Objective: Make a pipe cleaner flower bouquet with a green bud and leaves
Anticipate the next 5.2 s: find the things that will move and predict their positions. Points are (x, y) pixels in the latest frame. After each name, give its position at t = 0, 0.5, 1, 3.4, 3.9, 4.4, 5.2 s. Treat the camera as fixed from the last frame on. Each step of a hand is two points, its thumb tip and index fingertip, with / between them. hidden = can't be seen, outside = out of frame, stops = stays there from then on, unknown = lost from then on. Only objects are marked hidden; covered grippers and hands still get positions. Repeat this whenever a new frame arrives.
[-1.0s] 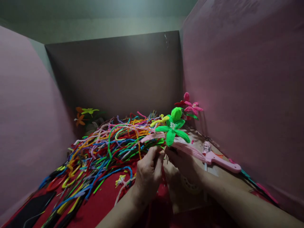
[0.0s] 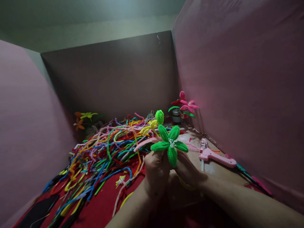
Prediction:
pipe cleaner flower bouquet: (165, 139) (168, 130) (161, 133) (162, 141) (166, 134) (166, 133) (165, 130)
left hand: (168, 151)/(170, 155) (164, 157)/(167, 151) (149, 138)/(150, 135) (153, 147)/(152, 142) (166, 155)/(166, 152) (168, 154)/(166, 158) (167, 159)/(168, 160)
right hand: (165, 153)/(169, 163) (163, 146)/(166, 154) (162, 148)/(158, 157) unknown

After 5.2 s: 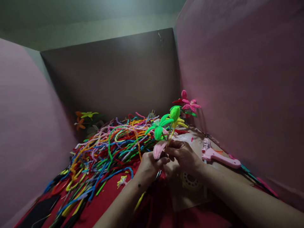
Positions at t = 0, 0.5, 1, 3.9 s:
pipe cleaner flower bouquet: (167, 130) (168, 138) (151, 128) (160, 142)
right hand: (164, 150)/(165, 152) (164, 153)/(164, 157) (163, 152)/(161, 150) (155, 153)/(154, 155)

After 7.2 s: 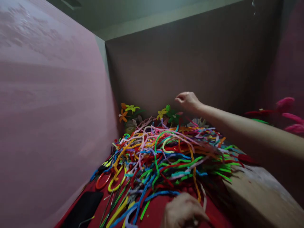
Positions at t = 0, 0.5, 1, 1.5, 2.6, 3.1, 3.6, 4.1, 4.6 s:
left hand: (202, 220)/outside (184, 189)/(183, 182) outside outside (161, 198)/(159, 203) (187, 182)/(180, 186) (171, 155)/(172, 156) (162, 154)/(162, 151) (149, 182)/(147, 186)
right hand: (176, 99)/(175, 100) (236, 140)/(229, 143) (243, 201)/(234, 204) (245, 212)/(238, 217) outside outside outside outside outside

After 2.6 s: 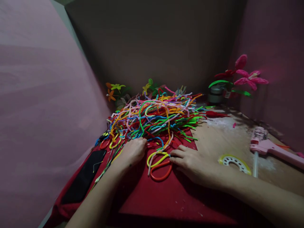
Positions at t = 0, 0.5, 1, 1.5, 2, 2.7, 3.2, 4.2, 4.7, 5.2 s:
blue pipe cleaner: hidden hidden hidden hidden hidden (139, 122) (173, 153) (170, 141) (157, 129) (153, 141)
left hand: (144, 146)/(144, 149) (160, 132)/(156, 136) (148, 117)/(150, 118) (134, 112)/(137, 112) (136, 139)/(135, 141) (135, 130)/(135, 133) (159, 185)/(159, 184) (139, 129)/(138, 133) (132, 125)/(130, 132) (131, 129)/(130, 132)
right hand: (177, 165)/(168, 163) (177, 165)/(166, 163) (177, 164)/(167, 163) (178, 164)/(167, 163) (177, 164)/(167, 163) (169, 158)/(162, 157) (170, 134)/(167, 134) (186, 128)/(186, 129) (180, 125)/(185, 124) (187, 128)/(188, 122)

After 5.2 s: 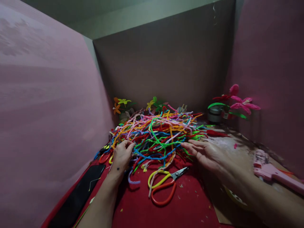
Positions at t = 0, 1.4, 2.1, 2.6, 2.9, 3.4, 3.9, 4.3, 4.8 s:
bunch of orange pipe cleaners: hidden (172, 125) (177, 128) (174, 88) (163, 148) (164, 161) (178, 165) stops
left hand: (135, 143)/(134, 146) (173, 139)/(170, 124) (173, 137)/(168, 125) (174, 139)/(170, 124) (162, 140)/(162, 133) (146, 134)/(147, 134) (166, 137)/(169, 136) (169, 127)/(173, 119) (171, 131)/(173, 128)
right hand: (191, 146)/(192, 141) (179, 128)/(177, 130) (190, 124)/(196, 127) (220, 125)/(221, 131) (196, 149)/(202, 156) (195, 159)/(202, 167) (192, 146)/(194, 151) (187, 123)/(182, 122) (182, 126)/(180, 126)

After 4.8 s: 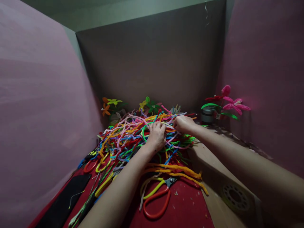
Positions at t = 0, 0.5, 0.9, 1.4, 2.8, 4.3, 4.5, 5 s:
single orange pipe cleaner: hidden hidden (156, 118) (184, 101) (168, 142) (181, 149) (178, 153) (179, 154)
left hand: (164, 133)/(167, 130) (164, 137)/(168, 130) (161, 136)/(162, 123) (161, 135)/(163, 127) (160, 139)/(161, 139) (172, 143)/(174, 144) (175, 145)/(178, 145) (165, 140)/(167, 142)
right hand: (176, 128)/(174, 128) (172, 120)/(169, 119) (164, 120)/(164, 120) (211, 80)/(209, 83) (193, 149)/(192, 155) (184, 160)/(185, 170) (183, 167)/(186, 178) (183, 168)/(182, 174)

